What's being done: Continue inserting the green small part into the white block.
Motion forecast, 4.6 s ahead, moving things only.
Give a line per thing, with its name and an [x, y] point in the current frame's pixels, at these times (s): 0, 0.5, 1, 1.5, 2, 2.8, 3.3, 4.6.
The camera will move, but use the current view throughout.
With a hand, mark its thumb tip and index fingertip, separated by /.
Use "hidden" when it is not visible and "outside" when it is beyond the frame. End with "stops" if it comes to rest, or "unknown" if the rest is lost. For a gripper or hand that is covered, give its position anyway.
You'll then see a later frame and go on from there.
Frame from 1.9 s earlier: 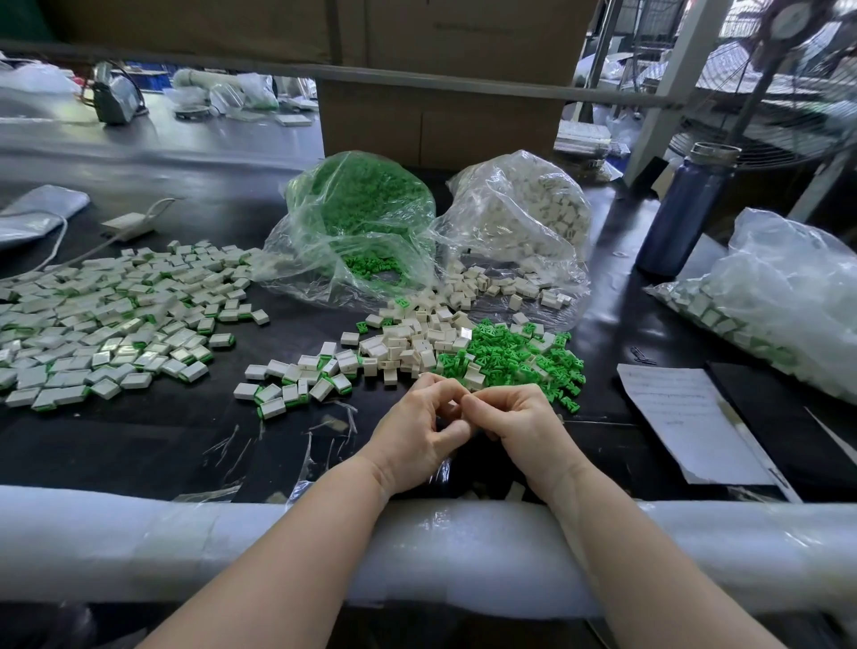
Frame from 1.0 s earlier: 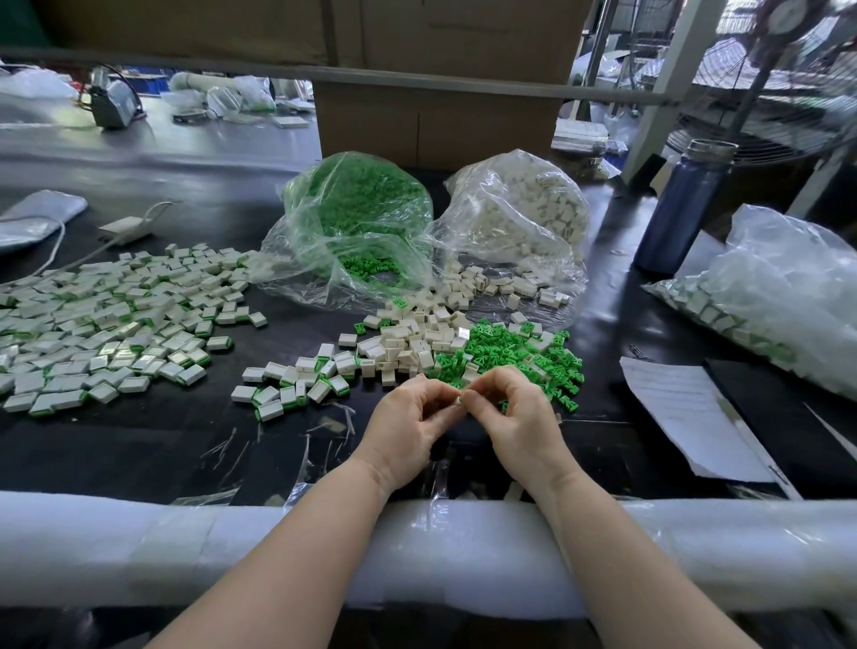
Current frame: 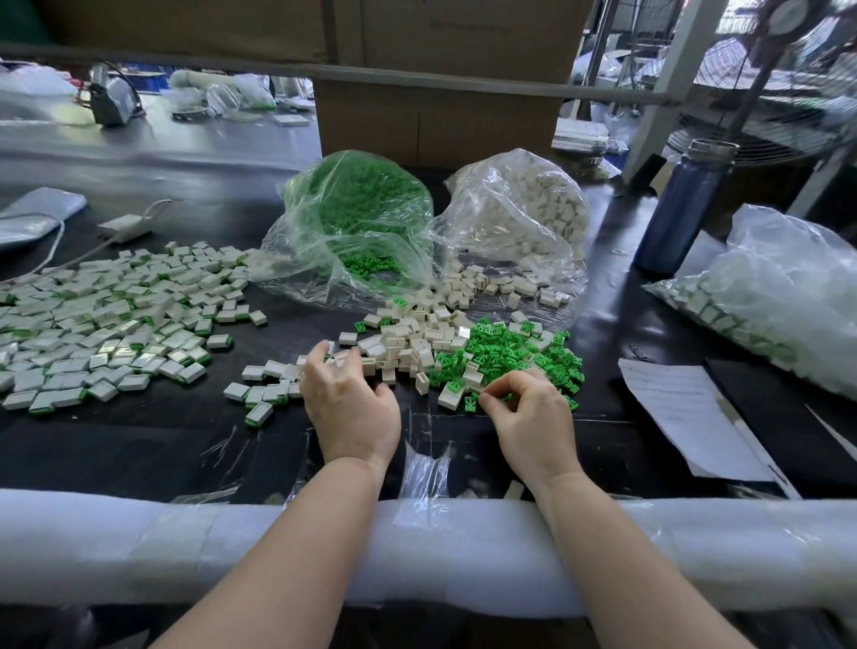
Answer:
white block with green insert: [351, 370] [336, 378] stops
white block: [422, 383] [423, 388] [423, 393] [432, 388] [447, 398] [453, 416] [452, 407] [455, 399]
left hand: [373, 381]/[352, 348] [430, 394]/[435, 377] [425, 391]/[430, 377] [438, 392]/[446, 374] [454, 402]/[456, 395] [456, 414]/[465, 411] [466, 417]/[469, 399] [462, 400]/[465, 397]
right hand: [480, 391]/[483, 398] [463, 391]/[461, 378] [468, 402]/[472, 399] [471, 392]/[467, 387] [460, 398]/[463, 394] [457, 416]/[465, 405] [459, 401]/[466, 398] [460, 395]/[462, 405]

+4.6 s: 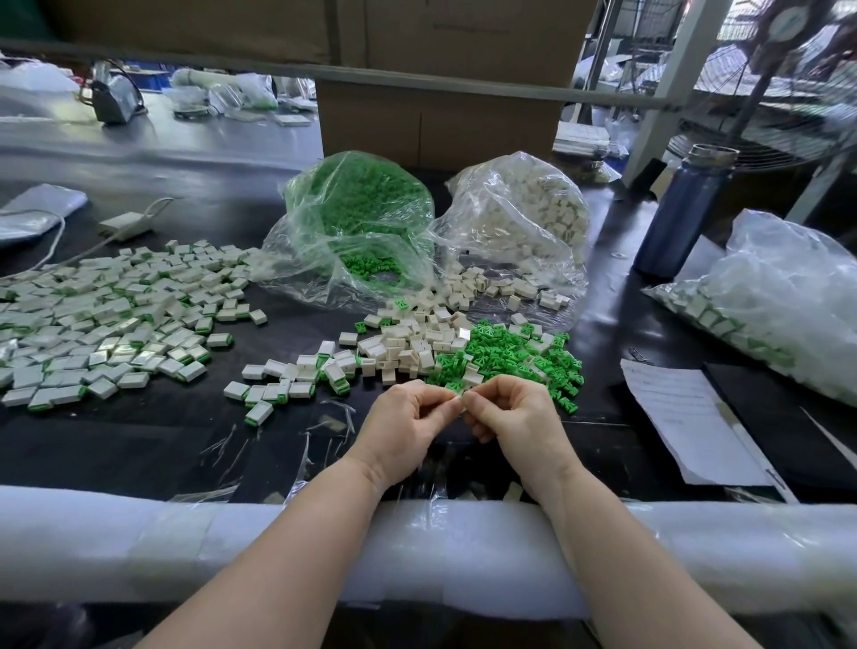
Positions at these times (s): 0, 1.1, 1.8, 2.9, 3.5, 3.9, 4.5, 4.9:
white block: [455, 400] [446, 407] [448, 408] [449, 409] [453, 403] [432, 383] [333, 366] [346, 380]
small green part: [462, 396] hidden hidden hidden [459, 402] [438, 380] [371, 383] [328, 384]
left hand: [461, 401]/[465, 398] [464, 416]/[474, 408] [467, 422]/[475, 417] [470, 424]/[474, 422] [466, 405]/[461, 406] [434, 384]/[437, 370] [375, 381]/[351, 360] [435, 391]/[445, 375]
right hand: [460, 396]/[462, 406] [447, 397]/[438, 415] [453, 398]/[445, 421] [452, 396]/[446, 423] [456, 396]/[459, 400] [463, 389]/[469, 396] [480, 383]/[487, 393] [485, 393]/[487, 390]

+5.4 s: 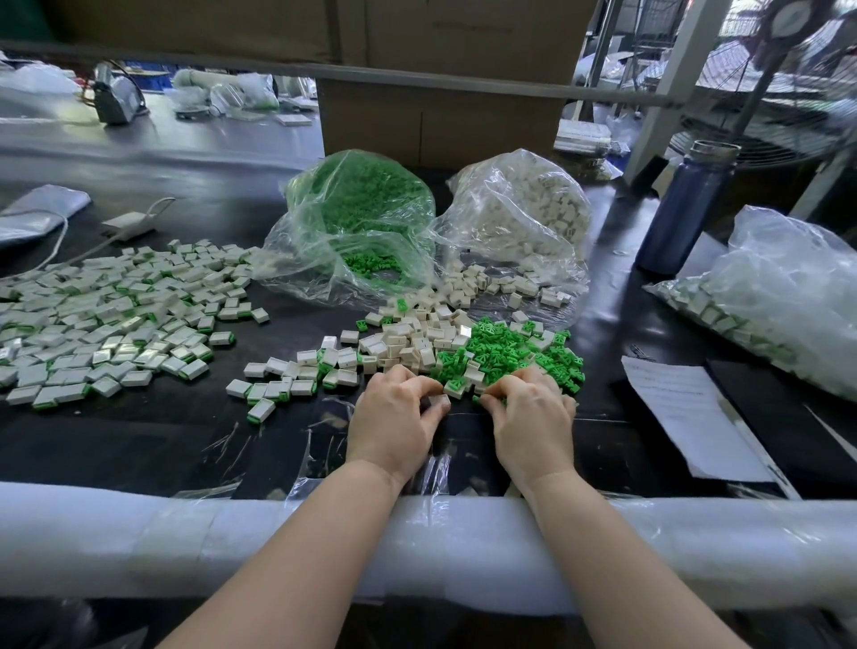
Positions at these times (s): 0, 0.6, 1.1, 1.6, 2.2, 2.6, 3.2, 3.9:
white block: [439, 400] [443, 394] [449, 395] [453, 404] [455, 422] [449, 398] [454, 393] [457, 412]
small green part: [479, 397] [467, 388] [465, 385] [463, 395] [465, 407] [474, 378] [465, 389] [464, 407]
left hand: [448, 390]/[440, 376] [451, 400]/[455, 383] [457, 394]/[456, 390] [457, 401]/[466, 394] [461, 418]/[469, 413] [453, 395]/[462, 391] [459, 394]/[464, 395] [461, 413]/[466, 412]
right hand: [482, 385]/[485, 386] [465, 394]/[464, 382] [470, 389]/[466, 384] [458, 402]/[460, 390] [458, 421]/[471, 406] [472, 375]/[479, 399] [462, 391]/[458, 393] [461, 404]/[466, 415]

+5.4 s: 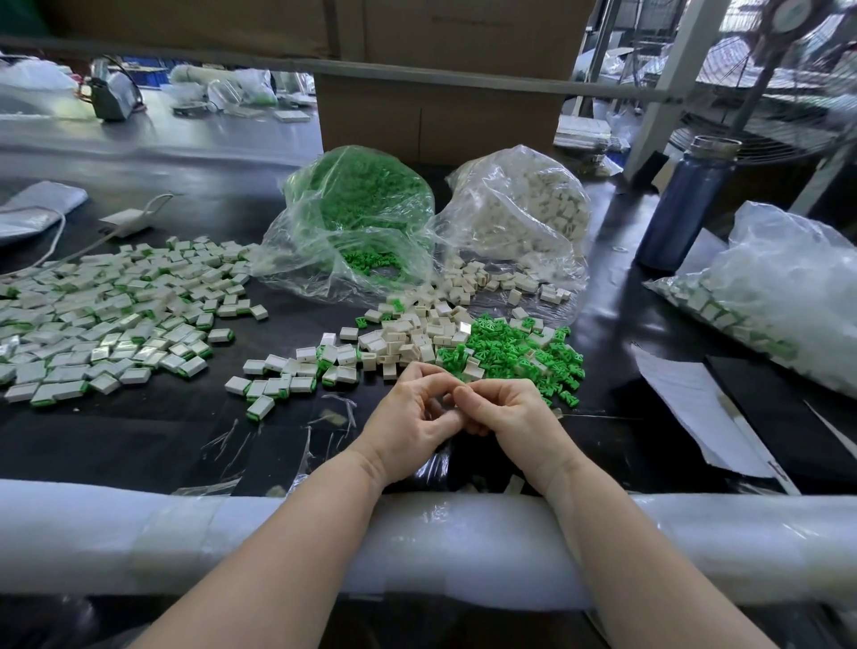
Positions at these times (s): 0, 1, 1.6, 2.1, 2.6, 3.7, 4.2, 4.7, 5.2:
white block: [447, 401] [449, 401] [455, 395] [432, 378] [328, 363] hidden hidden hidden hidden
small green part: hidden hidden [460, 391] [437, 376] hidden hidden hidden hidden hidden
white block: hidden hidden hidden hidden [388, 371] [388, 371] [388, 371] [406, 384] [439, 389]
left hand: [469, 410]/[477, 397] [468, 410]/[476, 402] [469, 397]/[462, 398] [436, 379]/[440, 364] [372, 372]/[345, 342] [387, 378]/[374, 342] [385, 376]/[370, 353] [406, 374]/[387, 366] [440, 387]/[436, 380]
right hand: [450, 391]/[442, 409] [450, 389]/[440, 405] [459, 390]/[463, 391] [467, 382]/[472, 390] [478, 379]/[484, 389] [482, 390]/[483, 384] [469, 389]/[480, 379] [466, 388]/[479, 379] [466, 391]/[478, 393]

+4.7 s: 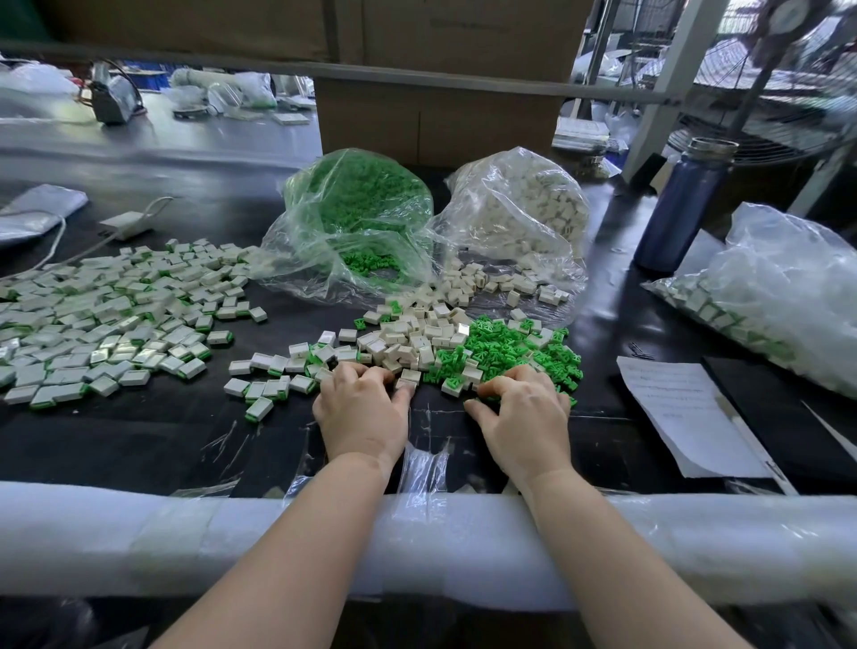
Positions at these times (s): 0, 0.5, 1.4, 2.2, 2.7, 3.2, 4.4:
white block: [404, 385] [437, 390] [451, 398] [454, 404] [454, 416] [457, 426] [453, 408]
left hand: [405, 375]/[386, 367] [438, 389]/[434, 381] [456, 400]/[455, 387] [454, 399]/[462, 394] [455, 412]/[462, 410] [460, 421]/[467, 418] [453, 398]/[458, 398]
right hand: [464, 389]/[477, 381] [464, 392]/[476, 395] [457, 393]/[460, 391] [456, 401]/[459, 389] [456, 416]/[463, 404] [456, 423]/[464, 407] [456, 392]/[459, 406]

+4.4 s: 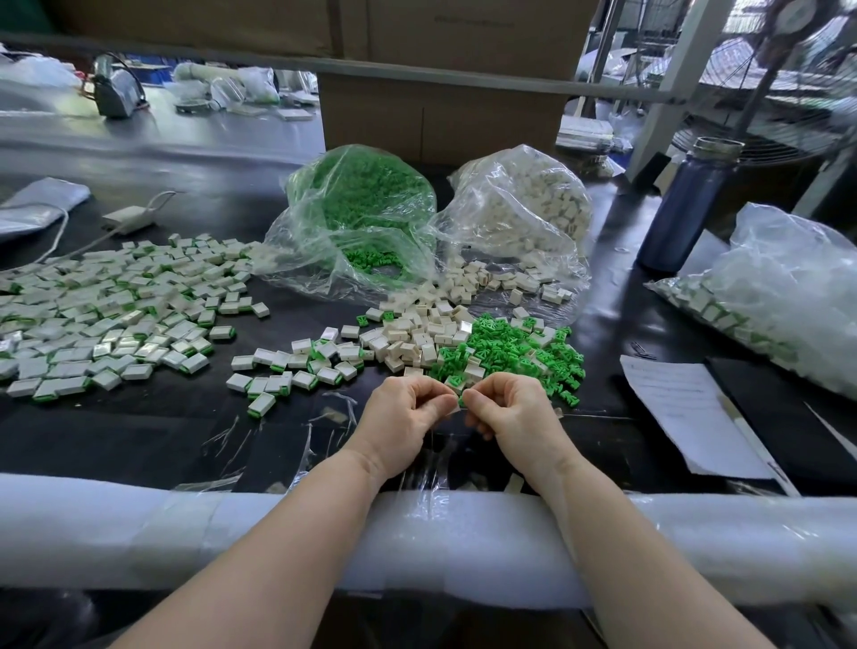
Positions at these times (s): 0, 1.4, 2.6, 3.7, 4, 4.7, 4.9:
left hand: [456, 396]/[461, 396] [458, 401]/[463, 403] [458, 404]/[460, 402] [456, 397]/[462, 398] [452, 395]/[458, 396] [463, 408]/[478, 397] [463, 413]/[480, 404]
right hand: [459, 390]/[461, 404] [458, 394]/[464, 407] [458, 400]/[461, 409] [452, 395]/[459, 401] [455, 395]/[453, 397] [452, 391]/[441, 401] [453, 395]/[444, 403]

